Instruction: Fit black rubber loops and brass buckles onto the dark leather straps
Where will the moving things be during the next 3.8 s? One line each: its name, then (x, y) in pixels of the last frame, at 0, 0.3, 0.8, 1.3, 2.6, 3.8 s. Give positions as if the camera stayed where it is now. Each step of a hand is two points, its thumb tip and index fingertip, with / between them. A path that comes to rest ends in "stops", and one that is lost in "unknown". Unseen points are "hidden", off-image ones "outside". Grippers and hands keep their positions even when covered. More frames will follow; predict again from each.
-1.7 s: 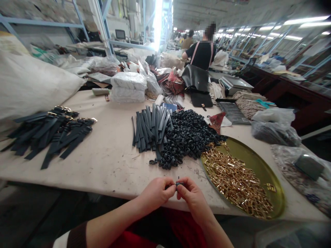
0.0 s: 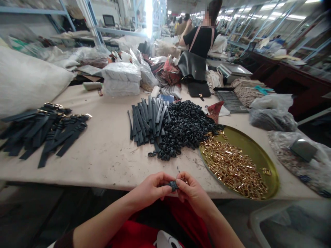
dark leather strap with brass buckle: (173, 186) (174, 191) (173, 199) (171, 191) (175, 169) (176, 166)
dark leather strap: hidden hidden hidden hidden (150, 126) (158, 185)
left hand: (175, 190)/(176, 186) (173, 193)/(174, 186) (173, 199)/(177, 193) (170, 199)/(168, 207) (154, 128)/(153, 121) (167, 180)/(172, 175)
right hand: (177, 180)/(179, 183) (175, 191)/(176, 193) (176, 198)/(177, 202) (176, 192)/(173, 191) (189, 168)/(189, 168) (183, 155)/(184, 153)

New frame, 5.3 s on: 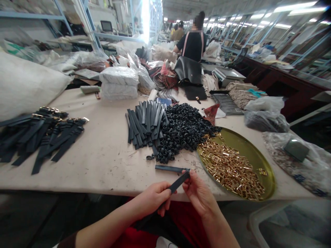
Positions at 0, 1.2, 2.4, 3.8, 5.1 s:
dark leather strap: (173, 188) (183, 176) (177, 181) (176, 188) (170, 183)
brass buckle: hidden (210, 154) (187, 173) (173, 190) hidden
left hand: (174, 191)/(175, 196) (182, 180)/(181, 186) (173, 185)/(172, 192) (174, 192)/(172, 197) (171, 187)/(168, 181)
right hand: (190, 171)/(189, 171) (211, 154)/(214, 154) (188, 173)/(189, 171) (178, 189)/(175, 191) (174, 181)/(172, 186)

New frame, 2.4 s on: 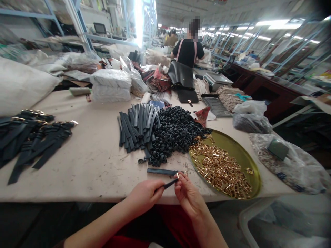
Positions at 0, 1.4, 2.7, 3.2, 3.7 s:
dark leather strap: (168, 185) (167, 192) (160, 187) (154, 178) (156, 176)
brass buckle: (178, 176) (164, 195) hidden hidden hidden
black rubber loop: hidden hidden hidden (165, 160) (165, 172)
left hand: (164, 189)/(163, 196) (165, 196)/(163, 202) (161, 192)/(159, 186) (154, 181)/(152, 185) (160, 176)/(159, 179)
right hand: (179, 176)/(180, 174) (169, 193)/(166, 195) (164, 185)/(162, 190) (166, 163)/(165, 164) (166, 172)/(166, 172)

